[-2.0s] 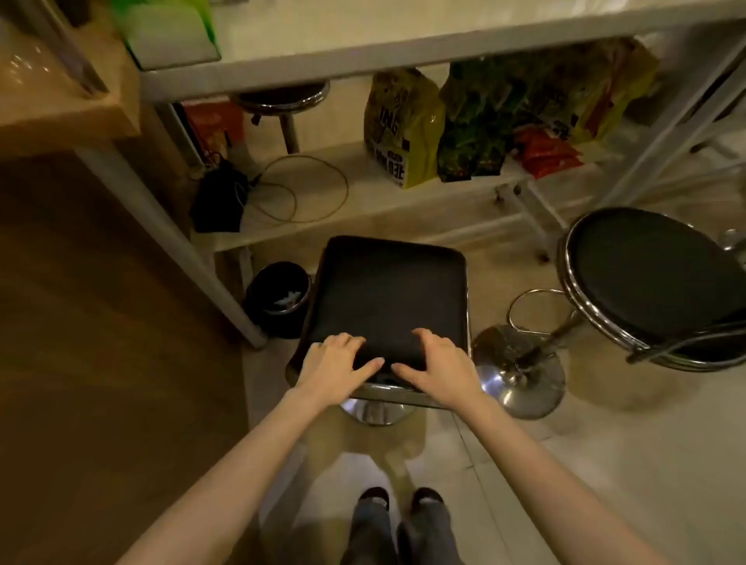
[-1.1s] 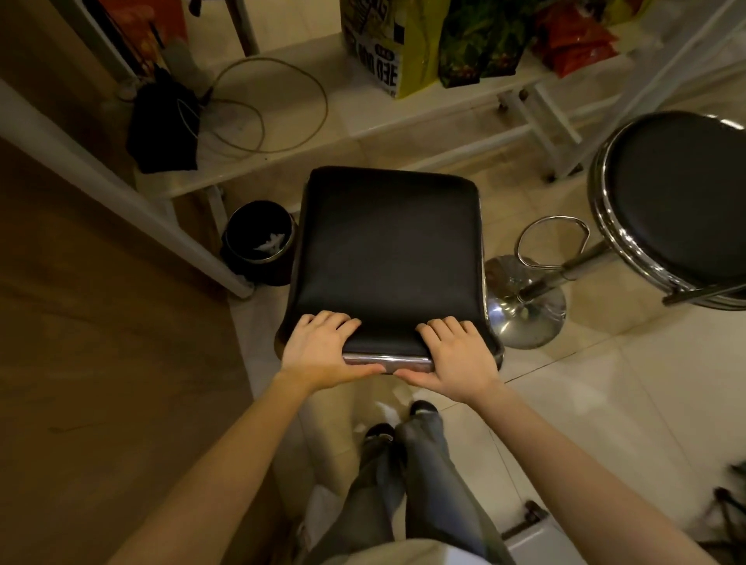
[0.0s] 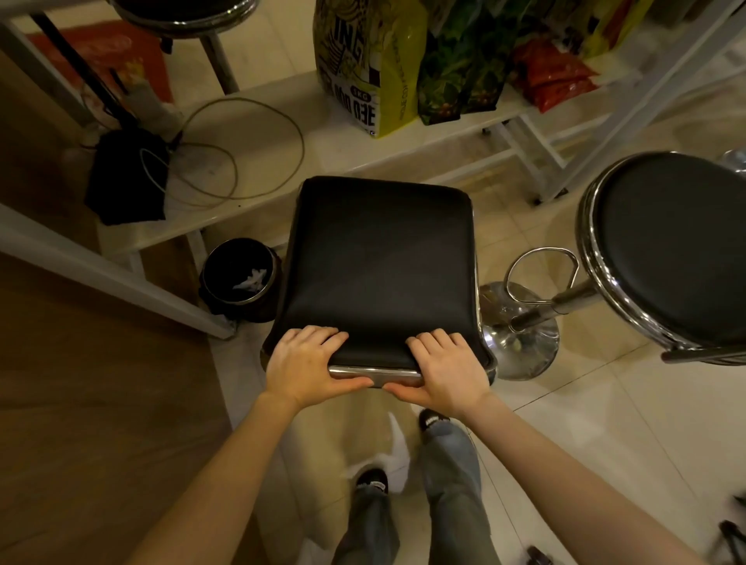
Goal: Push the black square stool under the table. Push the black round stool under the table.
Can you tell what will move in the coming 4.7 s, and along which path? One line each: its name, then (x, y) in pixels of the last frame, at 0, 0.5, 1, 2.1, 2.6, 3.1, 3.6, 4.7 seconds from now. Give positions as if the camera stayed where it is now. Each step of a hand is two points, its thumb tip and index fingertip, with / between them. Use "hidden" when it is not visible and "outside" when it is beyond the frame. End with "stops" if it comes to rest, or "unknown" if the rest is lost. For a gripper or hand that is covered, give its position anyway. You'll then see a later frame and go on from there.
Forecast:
black square stool: (382, 277) (396, 276) (400, 262) stops
black round stool with chrome backrest: (674, 254) (674, 254) (674, 254) (674, 254) (674, 254) (674, 254) (662, 270) (622, 263)
left hand: (373, 369)/(341, 342) (420, 368)/(375, 349) (451, 350)/(396, 334) outside outside outside outside outside
right hand: (386, 379)/(415, 349) (433, 369)/(438, 336) (459, 350)/(456, 315) outside outside outside outside outside

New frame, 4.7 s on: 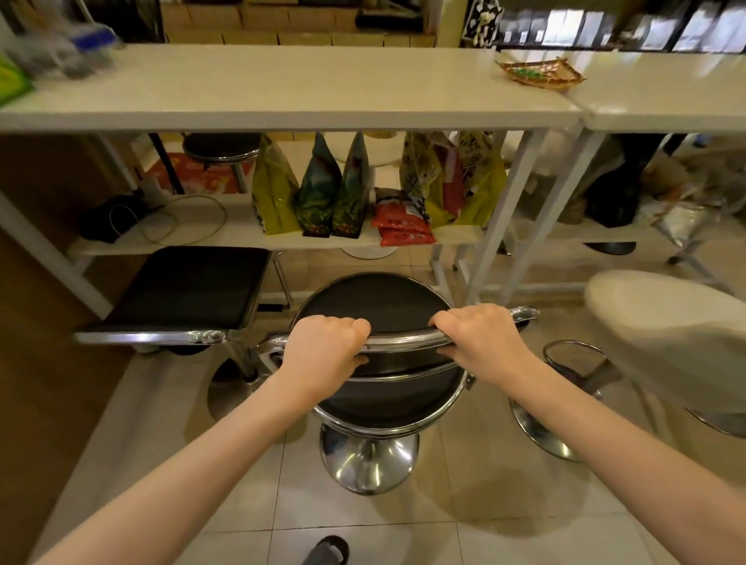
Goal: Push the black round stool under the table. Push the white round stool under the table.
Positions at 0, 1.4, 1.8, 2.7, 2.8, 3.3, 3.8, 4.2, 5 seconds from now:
black round stool with chrome backrest: (373, 361) (365, 286) (366, 276) (365, 275) (366, 275) (357, 258) stops
left hand: (356, 366)/(351, 346) (334, 241)/(331, 220) (334, 229)/(332, 206) (334, 211)/(332, 193) (336, 208)/(342, 183) (459, 216)/(461, 143) outside outside outside
right hand: (446, 356)/(446, 335) (399, 240)/(399, 218) (398, 232)/(397, 207) (387, 216)/(381, 191) (382, 212)/(375, 179) (468, 223)/(492, 154) (745, 325)/outside outside outside

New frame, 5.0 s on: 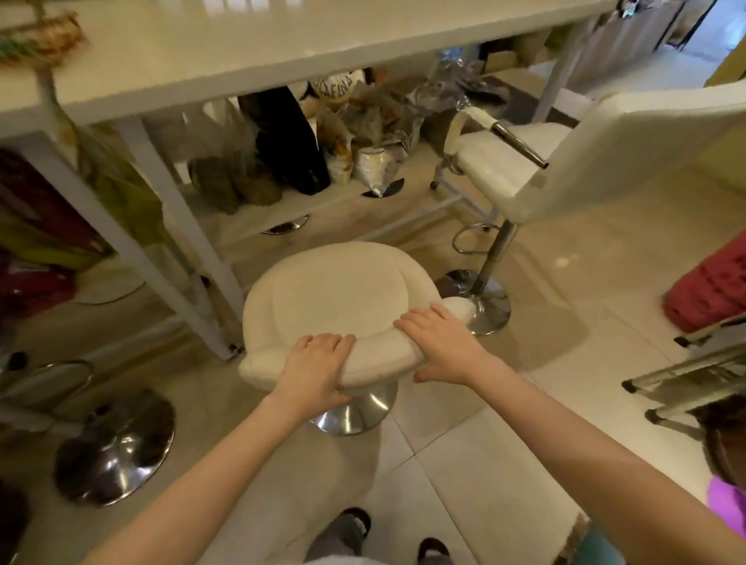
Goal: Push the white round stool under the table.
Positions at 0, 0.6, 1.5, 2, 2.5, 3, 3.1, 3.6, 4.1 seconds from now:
white round stool with low back: (347, 315) (354, 311) (343, 276) (331, 252) (326, 235) (318, 231) (318, 228) (318, 223) (319, 222)
left hand: (350, 411)/(346, 349) (349, 390)/(354, 342) (332, 338)/(337, 297) (317, 311)/(325, 268) (313, 287)/(320, 247) (297, 278)/(303, 243) (299, 276)/(306, 240) (308, 268)/(314, 233) (319, 262)/(320, 231)
right hand: (409, 376)/(393, 319) (431, 357)/(410, 331) (410, 307)/(391, 291) (394, 279)/(376, 264) (389, 260)/(369, 242) (373, 254)/(356, 241) (376, 255)/(357, 238) (380, 239)/(361, 223) (379, 238)/(361, 217)

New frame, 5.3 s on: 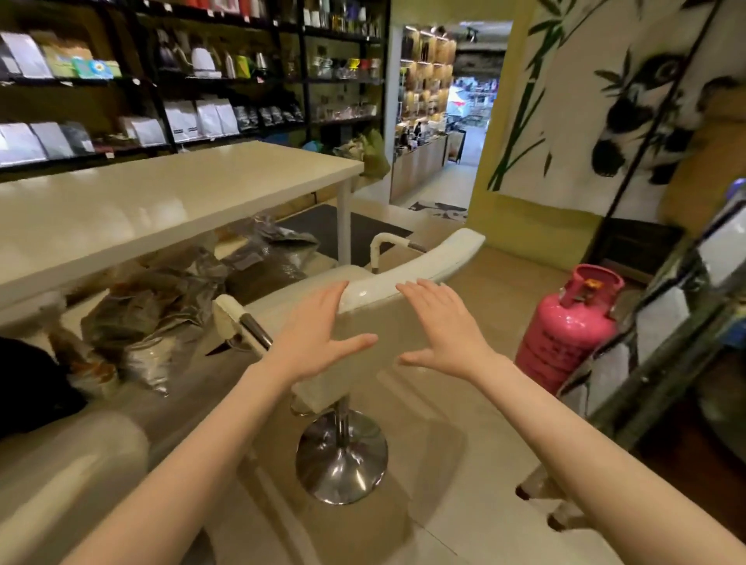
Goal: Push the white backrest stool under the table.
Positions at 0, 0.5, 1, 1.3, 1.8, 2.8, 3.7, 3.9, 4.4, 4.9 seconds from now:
white stool with high backrest and armrests: (356, 326) (354, 330) (342, 340) (343, 339) (343, 331) (306, 312) (304, 293) (309, 287) (318, 280) (328, 270)
left hand: (383, 335)/(351, 273) (437, 296)/(404, 245) (430, 296)/(402, 256) (429, 295)/(405, 252) (415, 304)/(399, 253) (353, 299)/(334, 262) (329, 282)/(311, 248) (333, 280)/(315, 247) (331, 282)/(313, 248) (354, 264)/(312, 237)
right hand: (392, 357)/(398, 278) (445, 307)/(442, 244) (441, 291)/(420, 249) (446, 289)/(421, 252) (446, 283)/(425, 250) (388, 271)/(369, 243) (369, 264)/(345, 234) (367, 259)/(344, 230) (365, 259)/(341, 230) (367, 259)/(339, 215)

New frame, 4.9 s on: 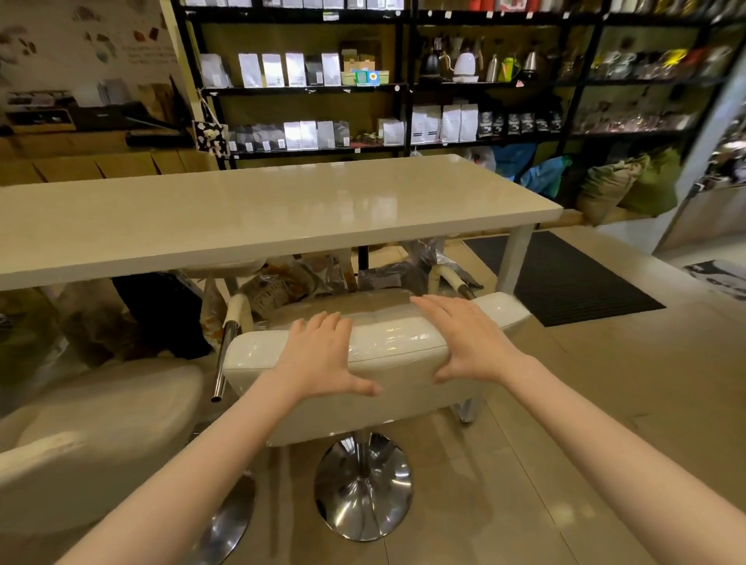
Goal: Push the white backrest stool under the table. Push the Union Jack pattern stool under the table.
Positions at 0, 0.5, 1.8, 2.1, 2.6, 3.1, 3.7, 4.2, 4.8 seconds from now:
white stool with high backrest and armrests: (367, 363) (393, 340) stops
Union Jack pattern stool: hidden hidden hidden (391, 179) (391, 179) (391, 179) (391, 179) (379, 179) (371, 192)
left hand: (381, 384)/(355, 313) (566, 292)/(548, 233) (614, 150)/(595, 136) (573, 138)/(556, 126) (496, 129)/(482, 124) (432, 129)/(419, 126) (390, 149)/(379, 149) (383, 165)/(373, 168) (379, 174)/(374, 180)
right hand: (428, 377)/(412, 294) (561, 307)/(575, 254) (616, 161)/(626, 135) (574, 145)/(576, 124) (502, 134)/(499, 119) (436, 133)/(428, 118) (392, 147)/(377, 136) (379, 165)/(365, 158) (379, 175)/(371, 176)

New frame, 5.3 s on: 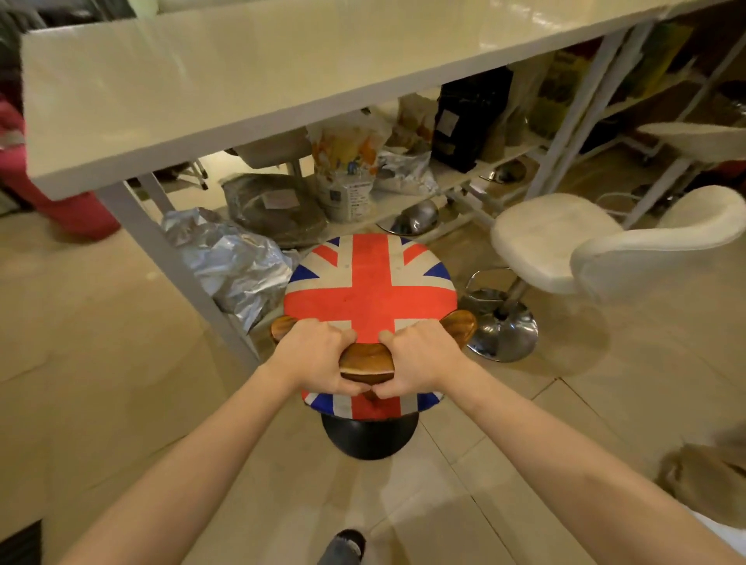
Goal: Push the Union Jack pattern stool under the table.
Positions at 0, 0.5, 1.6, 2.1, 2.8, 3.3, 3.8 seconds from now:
Union Jack pattern stool: (371, 317) (366, 274) (349, 215) (353, 213) (378, 210) stops
left hand: (369, 384)/(340, 357) (364, 326)/(338, 302) (352, 251)/(331, 237) (365, 253)/(352, 233) (413, 242)/(384, 231) (412, 241)/(384, 234) (411, 242)/(383, 215)
right hand: (364, 381)/(382, 342) (357, 321)/(378, 291) (344, 249)/(360, 227) (359, 250)/(370, 227) (408, 243)/(403, 221) (406, 243)/(401, 221) (409, 244)/(386, 204)

